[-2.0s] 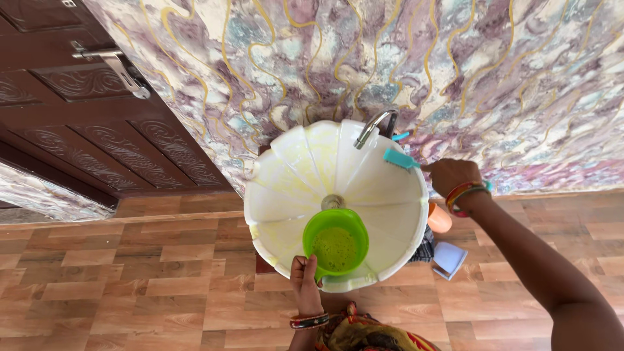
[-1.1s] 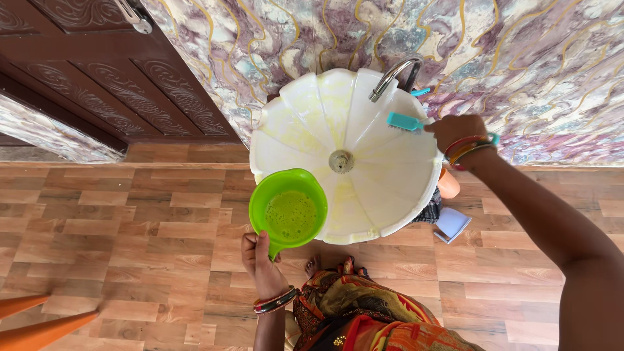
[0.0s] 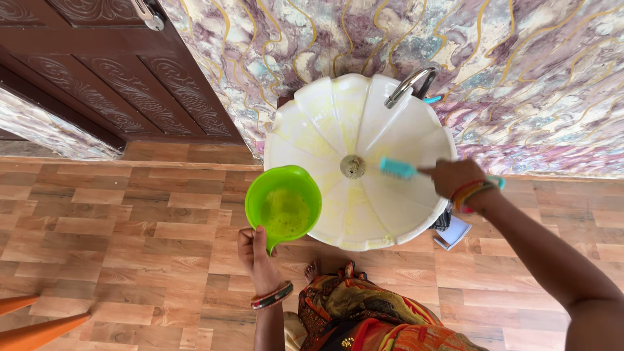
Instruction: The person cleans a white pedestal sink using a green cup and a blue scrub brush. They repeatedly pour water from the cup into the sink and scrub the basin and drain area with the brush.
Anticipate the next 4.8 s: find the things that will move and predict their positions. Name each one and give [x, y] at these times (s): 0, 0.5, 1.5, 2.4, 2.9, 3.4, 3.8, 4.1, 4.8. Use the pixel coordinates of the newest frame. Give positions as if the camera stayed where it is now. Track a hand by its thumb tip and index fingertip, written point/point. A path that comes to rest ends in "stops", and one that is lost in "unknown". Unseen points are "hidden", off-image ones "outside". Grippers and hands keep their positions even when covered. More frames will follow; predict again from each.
green plastic cup: [283, 204] [231, 160] [293, 96] [289, 84] stops
blue long-handled scrub brush: [402, 170] [356, 155] [352, 169] [350, 169] [345, 150] [340, 152] [305, 179] [325, 135] [300, 166]
left hand: [259, 229]/[262, 239] [211, 186]/[217, 199] [275, 99]/[274, 109] [282, 173]/[267, 161] [279, 181]/[272, 171] [278, 179]/[273, 170] [277, 181]/[275, 170] [276, 180]/[274, 169] [272, 179]/[269, 166]
right hand: [434, 178]/[416, 170] [381, 172]/[371, 162] [370, 195]/[367, 184] [354, 185]/[360, 171] [343, 158]/[350, 142] [342, 160]/[345, 143] [310, 187]/[305, 168] [324, 142]/[324, 130] [299, 175]/[298, 157]

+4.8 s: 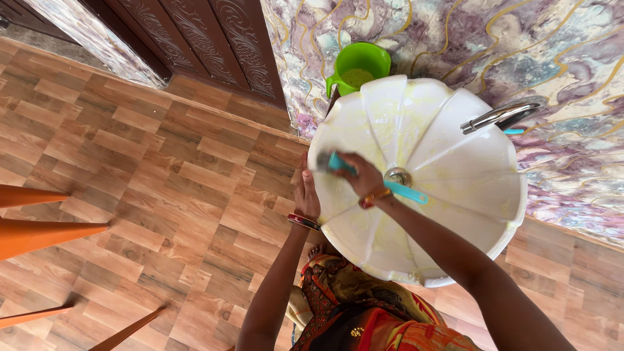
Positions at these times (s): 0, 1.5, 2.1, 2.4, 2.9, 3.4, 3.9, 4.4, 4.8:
blue long-handled scrub brush: [337, 163] [343, 168] [334, 196] [386, 171] [385, 178] [382, 187] [391, 233] [408, 250] [375, 188]
left hand: [305, 171]/[304, 154] [293, 182]/[300, 168] [299, 199]/[293, 175] [307, 207]/[295, 180] [307, 207]/[297, 180] [316, 205]/[298, 182] [324, 211]/[304, 188] [331, 210]/[304, 187] [333, 210]/[308, 188]
right hand: [335, 172]/[338, 152] [342, 176]/[344, 157] [336, 207]/[334, 188] [380, 181]/[382, 167] [380, 184]/[386, 169] [382, 195]/[382, 180] [398, 241]/[387, 230] [419, 263]/[397, 243] [381, 201]/[372, 186]

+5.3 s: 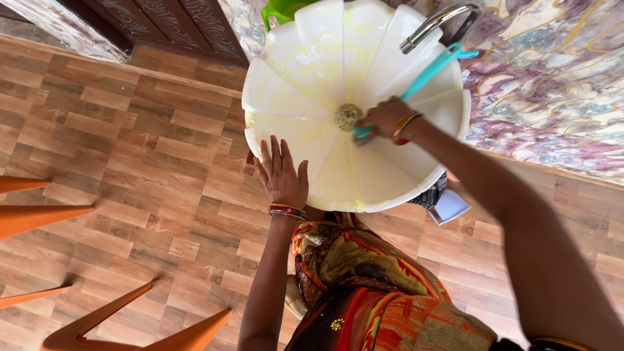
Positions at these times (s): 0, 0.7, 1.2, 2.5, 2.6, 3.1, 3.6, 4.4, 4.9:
blue long-handled scrub brush: [363, 132] [366, 126] [360, 113] [341, 118] [299, 117] [313, 113] [383, 107] [334, 92] [328, 96]
left hand: [304, 160]/[280, 139] [305, 159]/[290, 139] [304, 160]/[291, 140] [274, 121]/[267, 96] [270, 124]/[268, 98] [261, 91]/[277, 73] [277, 85]/[277, 64] [285, 60]/[292, 45] [267, 53]/[284, 42]
right hand: [372, 142]/[358, 132] [379, 135]/[365, 126] [369, 118]/[358, 102] [338, 131]/[355, 106] [298, 128]/[313, 98] [317, 125]/[336, 100] [384, 123]/[395, 96] [326, 103]/[338, 89] [323, 105]/[337, 88]

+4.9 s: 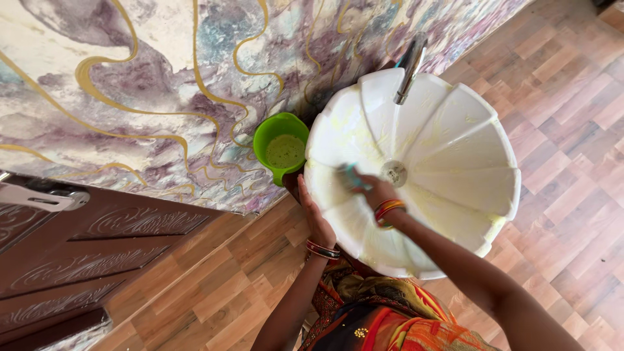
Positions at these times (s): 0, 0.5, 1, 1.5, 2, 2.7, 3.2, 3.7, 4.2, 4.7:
blue long-handled scrub brush: [353, 176] [393, 152] [403, 138] [389, 122] [333, 125] [360, 107] [373, 129] [425, 103] [435, 114] [458, 136]
left hand: [308, 201]/[299, 177] [319, 184]/[303, 165] [318, 190]/[302, 168] [322, 189]/[305, 168] [325, 190]/[304, 170] [329, 192]/[304, 171] [330, 190]/[305, 170] [328, 192]/[304, 171] [324, 195]/[302, 170] [331, 199]/[311, 169]
right hand: [356, 186]/[353, 165] [394, 167]/[393, 144] [399, 150]/[401, 129] [382, 137]/[387, 115] [345, 133]/[337, 111] [356, 124]/[351, 103] [394, 140]/[371, 127] [433, 127]/[413, 104] [445, 127]/[427, 109] [463, 151]/[451, 131]

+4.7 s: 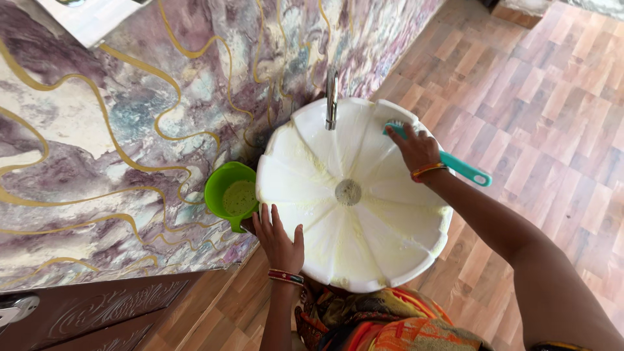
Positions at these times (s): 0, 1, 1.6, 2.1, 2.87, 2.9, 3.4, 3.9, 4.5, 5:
blue long-handled scrub brush: [396, 131] [347, 146] [303, 164] [285, 174] [300, 129] [303, 133] [310, 143] [333, 124] [326, 126] [323, 138]
left hand: [300, 226]/[272, 204] [304, 227]/[281, 205] [301, 232]/[283, 213] [299, 229]/[279, 211] [294, 231]/[278, 213] [294, 231]/[278, 212] [294, 230]/[279, 211] stops
right hand: [406, 143]/[388, 128] [357, 157]/[343, 142] [319, 178]/[299, 153] [306, 189]/[282, 169] [310, 161]/[301, 124] [313, 166]/[305, 128] [317, 169]/[310, 135] [340, 145]/[331, 123] [340, 133]/[333, 131] [333, 138]/[327, 132]

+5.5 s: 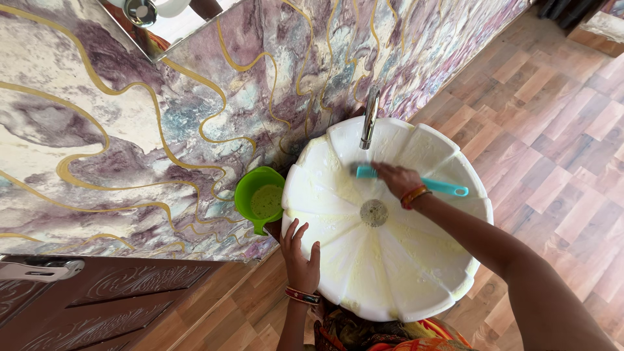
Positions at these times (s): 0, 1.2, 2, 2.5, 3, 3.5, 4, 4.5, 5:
blue long-handled scrub brush: [367, 172] [352, 201] [332, 170] [324, 197] [362, 195] [341, 230] [341, 229] [344, 214] [344, 202]
left hand: [318, 244]/[308, 225] [319, 244]/[308, 225] [326, 240]/[300, 221] [333, 252]/[307, 239] [325, 253]/[300, 245] [316, 256]/[299, 244] [311, 263]/[299, 245] [312, 264]/[301, 245] [316, 253]/[300, 241]
right hand: [381, 174]/[370, 162] [362, 210]/[357, 189] [344, 183]/[338, 162] [339, 203]/[325, 184] [376, 200]/[364, 181] [356, 235]/[349, 221] [355, 240]/[357, 230] [355, 222]/[356, 209] [353, 214]/[356, 202]

